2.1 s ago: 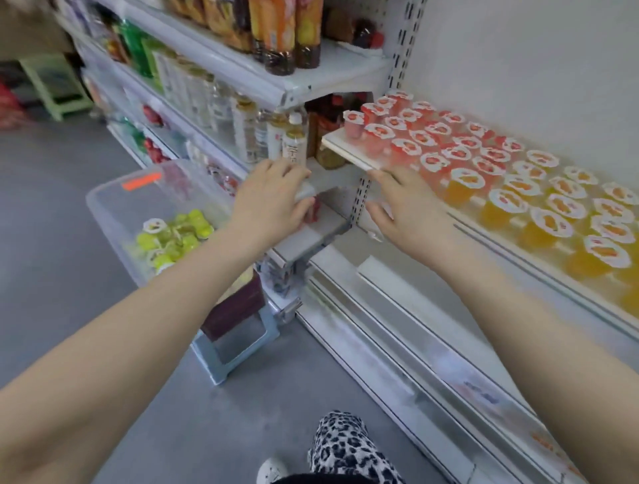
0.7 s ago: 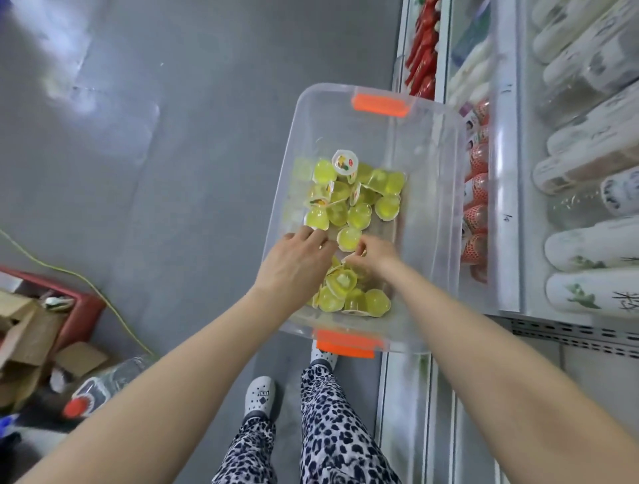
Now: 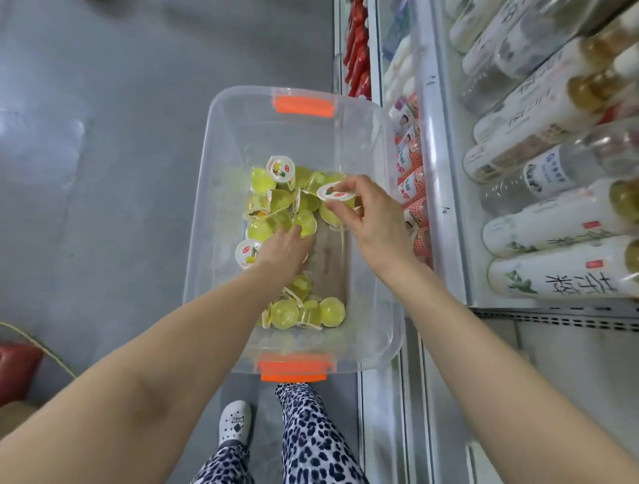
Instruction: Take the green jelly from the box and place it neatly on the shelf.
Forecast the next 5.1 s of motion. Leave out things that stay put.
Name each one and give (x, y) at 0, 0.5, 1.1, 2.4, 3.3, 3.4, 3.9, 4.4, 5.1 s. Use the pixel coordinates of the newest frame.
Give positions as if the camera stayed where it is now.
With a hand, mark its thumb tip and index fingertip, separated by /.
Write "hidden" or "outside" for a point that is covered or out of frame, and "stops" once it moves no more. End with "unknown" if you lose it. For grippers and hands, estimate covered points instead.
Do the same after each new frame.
green jelly cup: (336, 196) (360, 213) outside hidden hidden hidden hidden hidden hidden
green jelly cup: hidden (293, 253) (303, 453) hidden hidden hidden hidden hidden hidden
left hand: (291, 257)/(306, 238) (285, 259)/(282, 235) outside/(316, 416) unknown
right hand: (328, 201)/(337, 193) (340, 229)/(365, 189) outside unknown

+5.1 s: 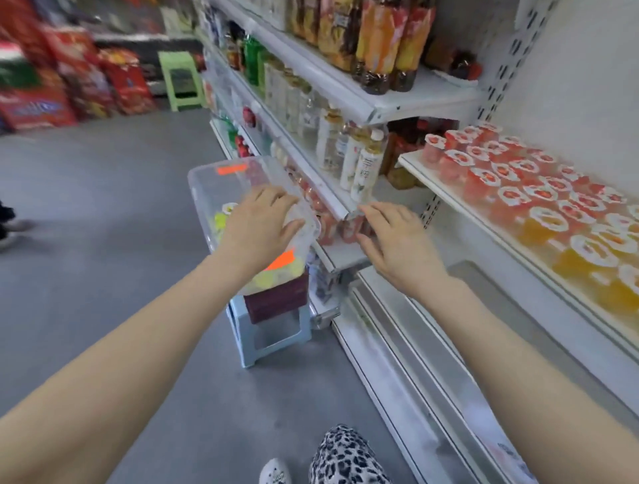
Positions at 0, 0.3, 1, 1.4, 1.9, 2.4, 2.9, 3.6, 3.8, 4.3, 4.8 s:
green jelly cup: hidden hidden (232, 246) (251, 211) (270, 179) (279, 171) (343, 185) outside outside outside outside
green jelly cup: hidden hidden hidden hidden hidden (254, 215) (297, 202) (635, 279) outside outside outside
left hand: (298, 220)/(289, 203) (230, 229)/(222, 216) (217, 221)/(218, 217) (222, 229)/(225, 217) (257, 232)/(261, 218) (260, 215)/(244, 213) (302, 216)/(297, 199) (632, 311)/(613, 271) outside outside outside
right hand: (363, 234)/(366, 210) (291, 221)/(292, 206) (233, 255)/(223, 247) (256, 223)/(248, 210) (274, 192)/(267, 177) (275, 185)/(276, 172) (330, 197)/(348, 183) outside outside outside outside

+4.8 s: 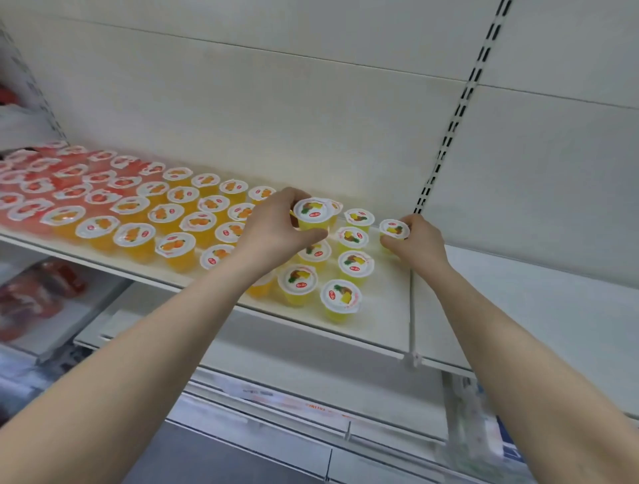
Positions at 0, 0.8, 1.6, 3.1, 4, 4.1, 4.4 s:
green jelly cup: (313, 215) (398, 248) (389, 251) stops
left hand: (328, 230)/(312, 201) (401, 263)/(390, 234) (376, 232)/(363, 201) outside outside outside outside
right hand: (383, 238)/(398, 229) (430, 239)/(448, 215) (414, 224)/(424, 198) outside outside outside outside

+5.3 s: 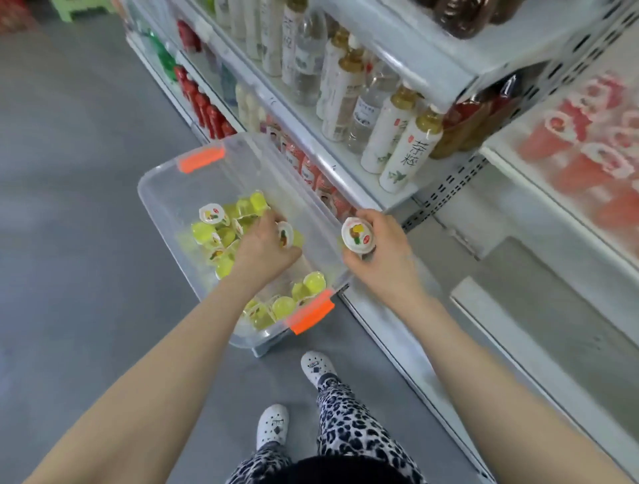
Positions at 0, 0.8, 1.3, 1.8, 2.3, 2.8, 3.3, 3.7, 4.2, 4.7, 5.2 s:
green jelly cup: (357, 236) outside outside outside outside outside stops
green jelly cup: (287, 236) outside outside outside outside outside outside stops
left hand: (296, 249)/(280, 223) outside outside outside outside outside outside outside outside outside/(499, 483) (265, 344)/(254, 314)
right hand: (345, 250)/(356, 220) outside outside outside outside outside outside outside outside outside (326, 326)/(312, 288)

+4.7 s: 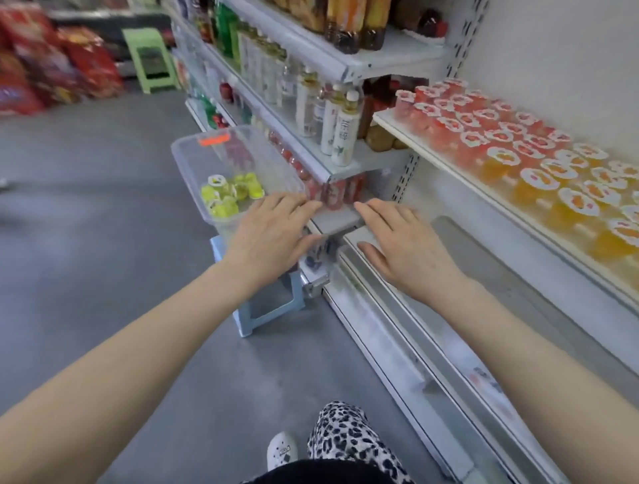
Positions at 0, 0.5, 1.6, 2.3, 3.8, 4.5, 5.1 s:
green jelly cup: hidden hidden (242, 184) (255, 154) outside outside outside
green jelly cup: hidden hidden hidden hidden (569, 313) outside outside
left hand: (316, 234)/(310, 204) (225, 203)/(221, 184) (207, 186)/(212, 178) (227, 211)/(228, 204) (559, 341)/(580, 299) outside outside
right hand: (364, 241)/(365, 206) (262, 193)/(259, 177) (249, 198)/(247, 190) (257, 172)/(257, 160) (623, 394)/outside outside outside

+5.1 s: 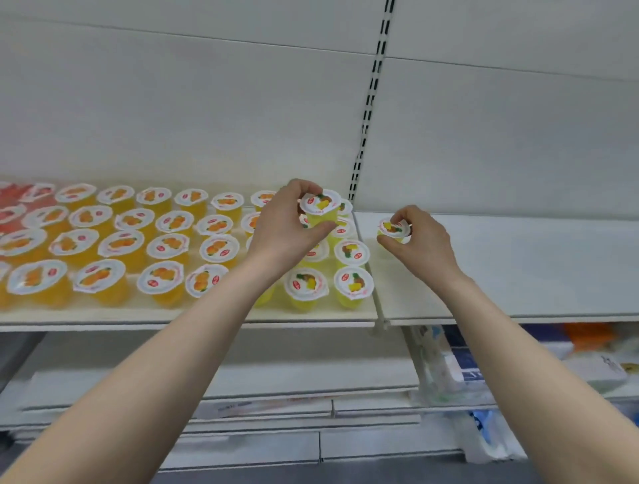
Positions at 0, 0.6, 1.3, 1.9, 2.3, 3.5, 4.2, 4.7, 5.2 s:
green jelly cup: (394, 231) (376, 205) (387, 205) (387, 205) hidden hidden hidden hidden hidden
green jelly cup: (321, 207) (328, 189) (389, 226) (388, 233) hidden hidden hidden hidden hidden
left hand: (335, 220)/(320, 193) (341, 203)/(324, 176) (399, 241)/(377, 208) (398, 232)/(370, 206) (288, 233)/(270, 206) outside outside outside outside
right hand: (381, 237)/(394, 226) (363, 216)/(370, 204) (400, 209)/(394, 193) (403, 203)/(398, 187) (339, 216)/(330, 193) outside outside outside outside

